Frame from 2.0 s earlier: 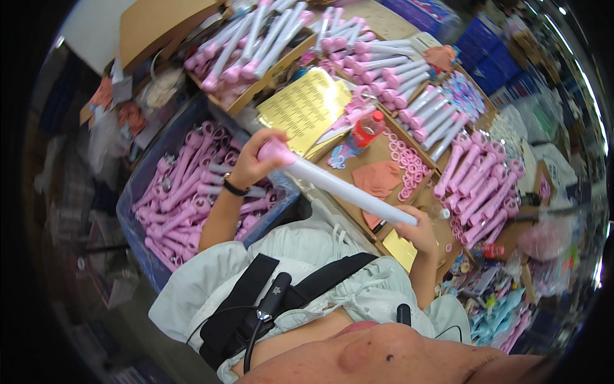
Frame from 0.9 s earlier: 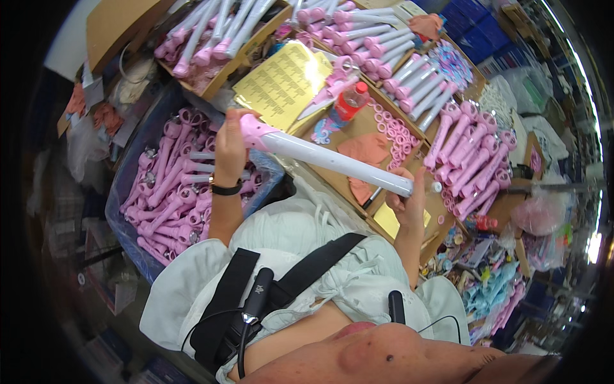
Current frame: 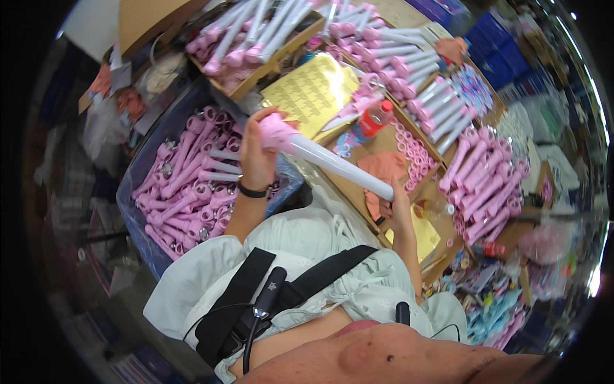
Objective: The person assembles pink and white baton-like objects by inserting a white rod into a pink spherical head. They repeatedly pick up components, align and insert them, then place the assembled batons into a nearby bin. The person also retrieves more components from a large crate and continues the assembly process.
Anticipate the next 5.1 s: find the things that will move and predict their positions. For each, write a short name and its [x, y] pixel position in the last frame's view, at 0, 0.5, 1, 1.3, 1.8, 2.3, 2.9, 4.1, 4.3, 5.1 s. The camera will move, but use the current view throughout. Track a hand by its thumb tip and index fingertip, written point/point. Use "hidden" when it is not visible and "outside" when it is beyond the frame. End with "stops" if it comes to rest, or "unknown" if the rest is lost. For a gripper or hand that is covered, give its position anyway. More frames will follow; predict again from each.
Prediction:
white baton with pink head: [326, 161] [344, 184] [350, 194] [353, 192] [349, 193] [351, 193] [350, 190] [456, 124] [455, 129] [455, 129]
left hand: [249, 127]/[275, 110] [343, 205]/[341, 138] [349, 215]/[361, 155] [354, 207]/[362, 170] [353, 209]/[358, 173] [353, 211]/[357, 170] [339, 202]/[359, 179] [287, 207]/[291, 202] [262, 190]/[264, 186] [237, 177]/[227, 174]
right hand: [395, 177]/[379, 188] [345, 176]/[344, 191] [346, 175]/[337, 176] [364, 193]/[370, 159] [367, 173]/[349, 151] [351, 190]/[349, 152] [369, 158]/[350, 155] [437, 134]/[447, 136] [418, 153]/[427, 149] [373, 189]/[374, 183]

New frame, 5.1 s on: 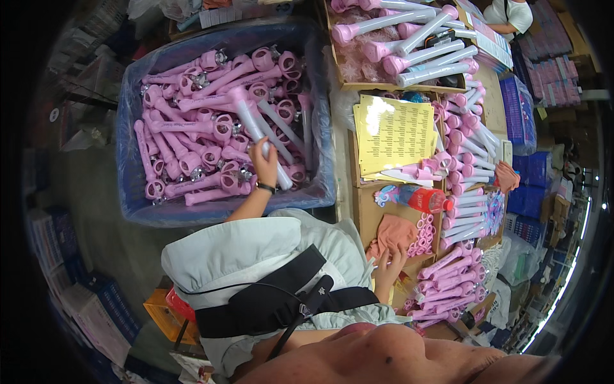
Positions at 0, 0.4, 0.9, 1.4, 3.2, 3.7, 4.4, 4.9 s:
white baton with pink head: [259, 137] [398, 235] [399, 290] [402, 273] [425, 237] [415, 246] [413, 240] [416, 236]
left hand: [274, 148]/[266, 139] [358, 230]/[376, 215] [389, 270]/[403, 261] [378, 246]/[393, 241] [420, 243]/[427, 226] [430, 235]/[442, 213] [414, 215]/[435, 192] [394, 177]/[411, 153]
right hand: [387, 251]/[391, 246] [398, 251]/[444, 222] [375, 297]/[433, 289] [387, 294]/[429, 271] [416, 256]/[427, 242] [370, 276]/[377, 262] [380, 280]/[390, 262] [396, 280]/[411, 262]

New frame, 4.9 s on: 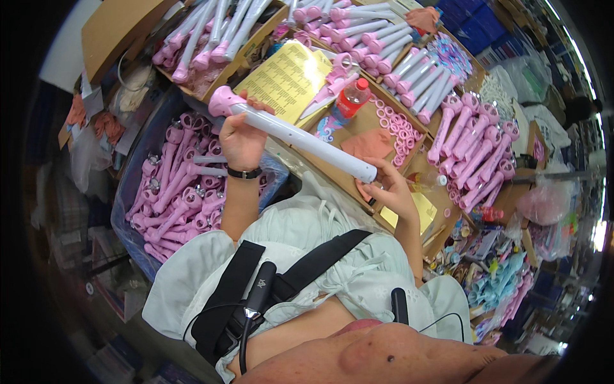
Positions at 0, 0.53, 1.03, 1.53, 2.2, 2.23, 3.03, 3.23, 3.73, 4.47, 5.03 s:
white baton with pink head: [296, 137] [294, 136] [311, 136] [419, 77] [402, 61] stops
white baton with pink head: [210, 159] [210, 159] [210, 159] [210, 159] [210, 159] [210, 159] [223, 160] [204, 158] [268, 134] [329, 126] [312, 138]
left hand: [241, 119]/[244, 92] [254, 120]/[258, 97] [308, 127]/[305, 105] [311, 186]/[312, 170] [278, 198]/[275, 189] [273, 190]/[271, 185] [222, 154]/[213, 152] [228, 159]/[218, 150] [259, 137]/[222, 116] [317, 158]/[313, 124] [301, 140]/[297, 112]
right hand: [365, 188]/[365, 160] [376, 166]/[359, 172] [343, 197]/[338, 190] [397, 94]/[394, 105] [381, 126]/[383, 125] [381, 135]/[382, 134] [361, 191]/[361, 188] [356, 182]/[356, 181] [304, 172]/[294, 157] [339, 158]/[352, 149] [344, 173]/[349, 155]

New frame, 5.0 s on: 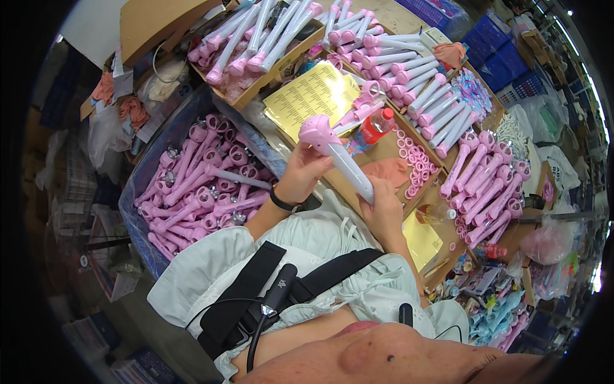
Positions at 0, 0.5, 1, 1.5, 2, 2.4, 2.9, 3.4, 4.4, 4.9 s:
white baton with pink head: [341, 159] [338, 160] [345, 157] [350, 155] [342, 157] [345, 159] [348, 160] [348, 169] [454, 116] [449, 118]
left hand: [328, 160]/[327, 132] [296, 141]/[298, 116] [281, 136]/[291, 121] [301, 147]/[301, 120] [307, 157]/[304, 126] [311, 160]/[310, 128] [314, 160]/[314, 131] [306, 171]/[313, 133] [310, 219]/[308, 200] [306, 204]/[303, 194]
right hand: [362, 196]/[369, 179] [388, 214]/[392, 192] [399, 200]/[405, 180] [407, 197]/[419, 183] [418, 186]/[413, 177] [410, 195]/[418, 180] [417, 195]/[423, 193] [391, 203]/[394, 186] [434, 125]/[441, 133] [431, 139]/[439, 138]

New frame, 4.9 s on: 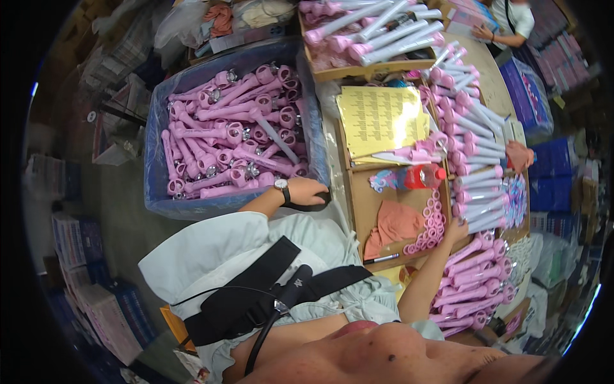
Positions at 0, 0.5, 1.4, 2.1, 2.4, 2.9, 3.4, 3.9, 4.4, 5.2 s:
white baton with pink head: [275, 136] [280, 144] [362, 143] [397, 212] [397, 211] [406, 210] [402, 206] [373, 197] [374, 208] [384, 222]
left hand: [321, 200]/[323, 190] [277, 126]/[274, 126] [343, 135]/[345, 111] [361, 180]/[374, 130] [361, 176]/[373, 128] [349, 151]/[355, 111] [341, 140]/[351, 111] [367, 178]/[374, 139] [369, 170]/[375, 163] [386, 171]/[396, 184]
right hand: [456, 216]/[463, 219] [383, 261]/[385, 259] [350, 201]/[367, 181] [392, 261]/[407, 247] [393, 259]/[408, 246] [411, 268]/[430, 253] [413, 258]/[428, 244] [386, 229]/[367, 236] [393, 237]/[377, 237] [405, 246]/[392, 249]

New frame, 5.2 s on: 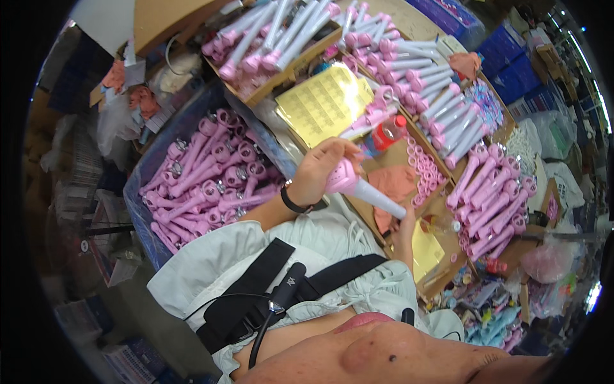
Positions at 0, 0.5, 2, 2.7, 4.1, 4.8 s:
white baton with pink head: [366, 192] [379, 201] [476, 154] [487, 179] [468, 142] [461, 146]
left hand: [340, 148]/[357, 154] [360, 177]/[397, 140] [272, 173]/[276, 168] [352, 186]/[355, 171] [319, 226]/[318, 216] [272, 204]/[266, 200]
right hand: [409, 202]/[398, 211] [385, 193]/[372, 197] [463, 159]/[454, 159] [513, 183]/[511, 188] [460, 158]/[469, 159] [409, 217]/[411, 213]

